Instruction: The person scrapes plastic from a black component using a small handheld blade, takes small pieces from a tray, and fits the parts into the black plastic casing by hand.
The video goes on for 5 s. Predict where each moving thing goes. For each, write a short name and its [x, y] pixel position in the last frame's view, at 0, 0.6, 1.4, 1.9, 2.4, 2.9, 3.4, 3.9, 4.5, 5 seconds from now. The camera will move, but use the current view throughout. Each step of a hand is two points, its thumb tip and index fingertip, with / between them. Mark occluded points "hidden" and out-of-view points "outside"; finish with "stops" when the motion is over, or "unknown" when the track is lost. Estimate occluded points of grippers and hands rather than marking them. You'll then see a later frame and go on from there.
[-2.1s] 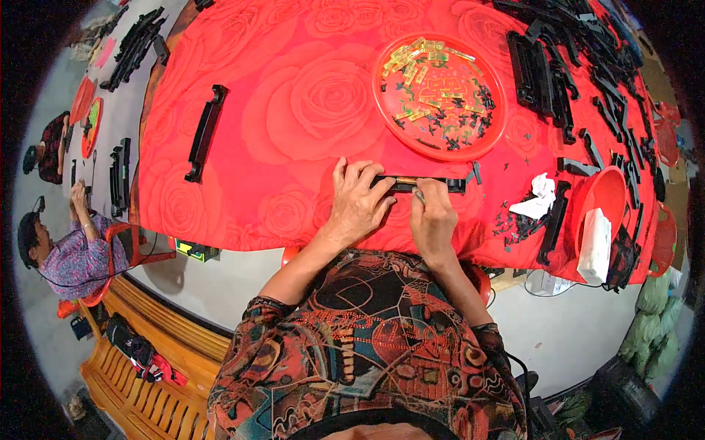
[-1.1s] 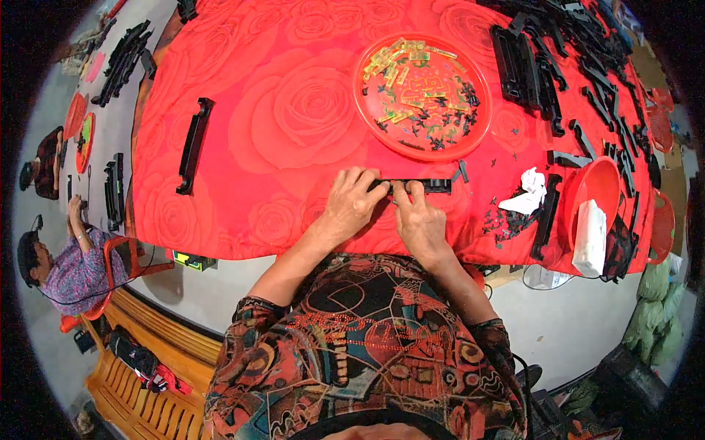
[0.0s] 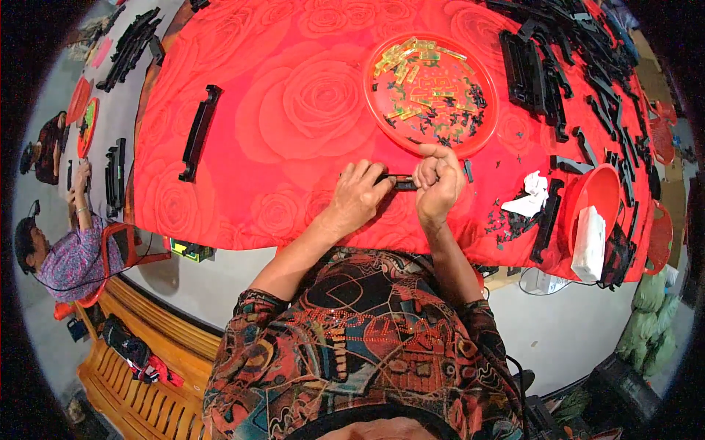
long black plastic casing: [399, 183] [399, 184] [398, 182] [396, 184] [398, 185] [377, 184] [363, 184] [387, 202] stops
small thin metal blade: [408, 178] [403, 177] [394, 176] hidden hidden hidden hidden hidden hidden hidden
left hand: [380, 190]/[389, 180] [380, 193]/[390, 182] [384, 194]/[390, 182] [383, 199]/[390, 186] [379, 194]/[387, 185] [369, 191]/[362, 179] [345, 191]/[350, 171] [379, 210]/[381, 199] stops
right hand: [441, 160]/[420, 149] [434, 164]/[416, 158] [422, 163]/[402, 159] [408, 167]/[393, 165] [422, 156]/[409, 154] [401, 201]/[412, 199] [406, 210]/[399, 203] [453, 180]/[426, 178] [432, 173]/[405, 179] [426, 179]/[401, 186]

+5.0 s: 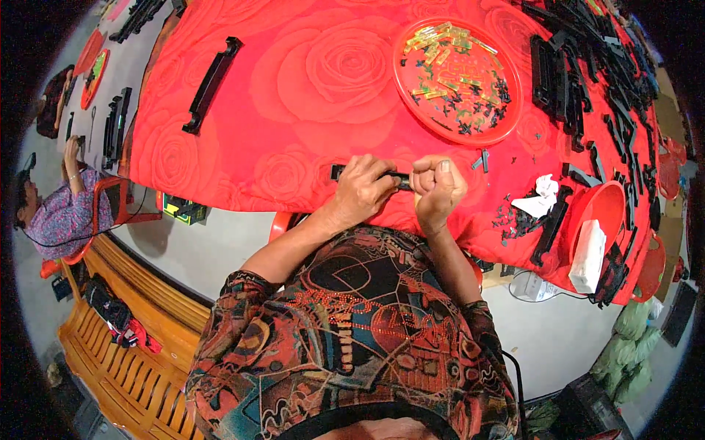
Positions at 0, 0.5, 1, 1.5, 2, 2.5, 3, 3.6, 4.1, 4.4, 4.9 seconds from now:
small flat black plastic strip: [486, 161] [486, 161] [486, 161] [486, 161] [486, 161] [480, 157] [451, 180] [408, 214] [420, 176] [403, 177] [401, 176]
left hand: [392, 189]/[393, 181] [394, 190]/[393, 184] [394, 189]/[392, 183] [394, 189]/[391, 183] [387, 187]/[387, 180] [385, 180]/[386, 174] [421, 192]/[413, 196] [397, 216]/[388, 217] [367, 180]/[368, 168] [367, 180]/[371, 173] [372, 182]/[375, 171]
right hand: [445, 160]/[418, 164] [444, 158]/[416, 166] [445, 154]/[419, 162] [428, 161]/[408, 171] [534, 181]/[520, 182] [485, 168]/[494, 168] [457, 196]/[463, 196] [420, 214]/[424, 215] [427, 178]/[430, 185] [415, 173]/[423, 182] [412, 173]/[426, 181]

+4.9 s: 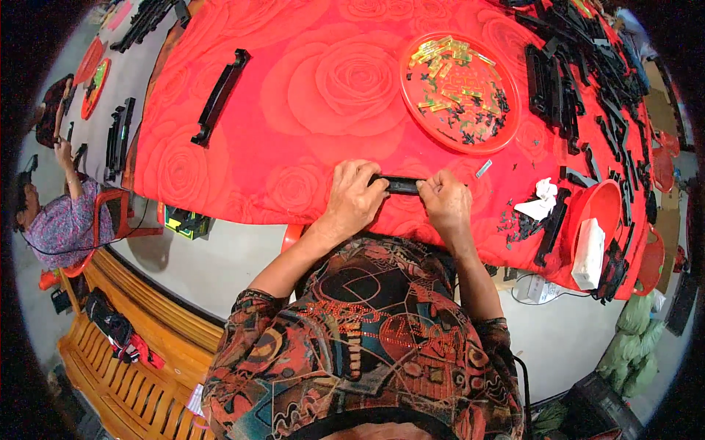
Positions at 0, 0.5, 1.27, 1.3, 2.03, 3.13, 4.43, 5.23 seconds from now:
long black plastic casing: [398, 185] [406, 184] [411, 184] [411, 183] [418, 186] [416, 187] [418, 187] [410, 184]
small thin metal blade: hidden hidden hidden hidden hidden [438, 187] hidden [471, 204]
left hand: [382, 192]/[385, 182] [391, 191]/[392, 186] [390, 191]/[397, 187] [390, 191]/[397, 187] [393, 192]/[397, 189] [404, 194]/[403, 188] [405, 195]/[411, 188] [397, 189]/[402, 185]
right hand: [419, 182]/[433, 190] [419, 181]/[432, 187] [419, 184]/[430, 185] [420, 184]/[430, 185] [488, 169]/[471, 162] [473, 165]/[457, 157] [454, 164]/[437, 162] [510, 178]/[498, 172]

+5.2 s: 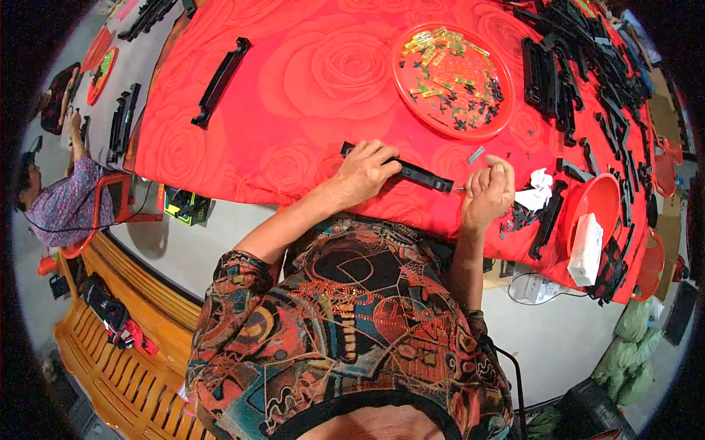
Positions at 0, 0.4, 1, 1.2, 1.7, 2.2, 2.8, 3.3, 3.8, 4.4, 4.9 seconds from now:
long black plastic casing: [400, 168] [397, 167] [371, 148] [360, 147] [392, 170] [393, 170] [391, 169] stops
small thin metal blade: [460, 189] hidden hidden hidden [440, 210] hidden hidden hidden hidden [459, 197] [465, 206]
left hand: [388, 174]/[393, 170] [377, 177]/[380, 167] [375, 163]/[369, 160] [366, 159]/[362, 156] [382, 166]/[387, 159] [378, 178]/[387, 164] [371, 173]/[384, 169] [372, 174]/[381, 168] [374, 175]/[383, 167] [375, 173]/[374, 167] [392, 162]/[421, 162]
right hand: [501, 164]/[489, 158] [448, 165]/[460, 151] [387, 192]/[405, 185] [368, 201]/[385, 191] [498, 195]/[466, 202] [468, 155]/[435, 151] [456, 149]/[427, 147] [451, 145]/[421, 147] [444, 140]/[419, 151] [495, 164]/[476, 171] [505, 177]/[485, 181]

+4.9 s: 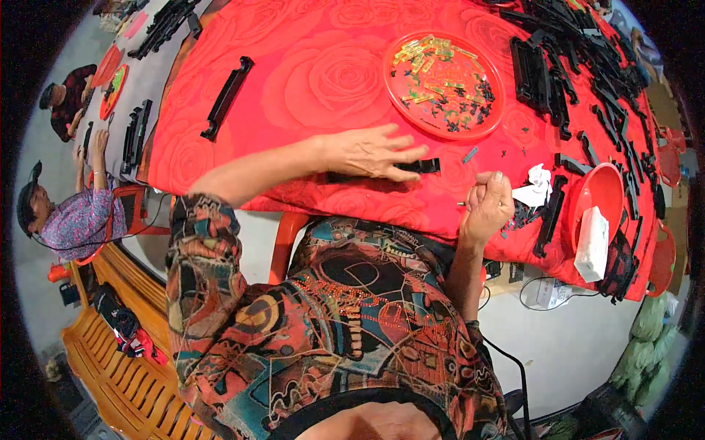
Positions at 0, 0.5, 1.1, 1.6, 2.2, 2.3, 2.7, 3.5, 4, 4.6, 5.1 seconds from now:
long black plastic casing: [384, 170] [384, 175] [398, 178] stops
small thin metal blade: [462, 205] [464, 195] hidden hidden hidden hidden hidden [417, 186] [414, 185] [481, 195] hidden
left hand: [390, 167]/[417, 166] [367, 168]/[375, 156] [381, 194]/[390, 179] [389, 191]/[397, 180] [392, 194]/[396, 187] [391, 194]/[397, 186] [392, 194]/[403, 185] [393, 193]/[403, 186] [390, 192]/[402, 186] stops
right hand: [499, 173]/[479, 179] [517, 178]/[495, 166] [491, 168]/[466, 166] [458, 163]/[437, 169] [464, 164]/[443, 170] [464, 164]/[443, 170] [460, 161]/[439, 169] [454, 151]/[433, 160] [449, 149]/[427, 160] [519, 171]/[506, 173] [463, 155]/[479, 150]

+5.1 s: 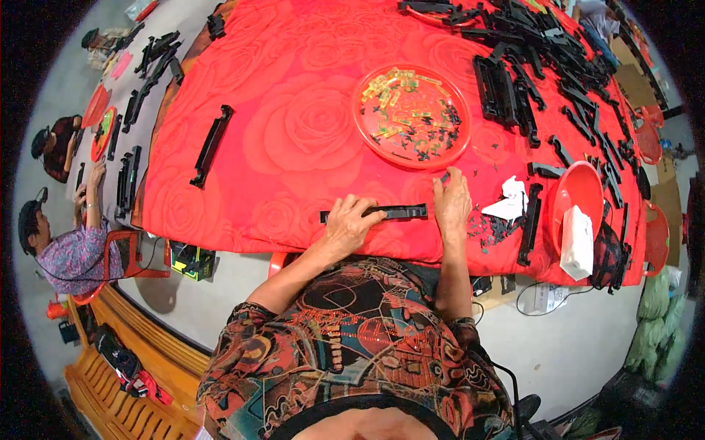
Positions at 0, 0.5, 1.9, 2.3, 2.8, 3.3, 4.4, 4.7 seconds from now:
long black plastic casing: [376, 213] [227, 159] [208, 158] stops
small thin metal blade: hidden hidden [430, 215] [385, 207] [386, 203] [380, 199] hidden hidden
long black plastic casing: hidden hidden [485, 86] [485, 86] [485, 86] [486, 84] [399, 147] [374, 201]
left hand: [369, 221]/[380, 213] [233, 168]/[233, 155] [369, 209]/[377, 189] [377, 207]/[380, 199] [378, 205]/[380, 199] [377, 204]/[378, 194] [336, 189]/[335, 178] [343, 198]/[344, 188]
right hand: [437, 180]/[452, 172] [450, 163]/[462, 160] [384, 202]/[387, 195] [454, 154]/[459, 148] [454, 175]/[464, 174] [483, 98]/[499, 98] [439, 172]/[441, 159] [408, 209]/[411, 199]

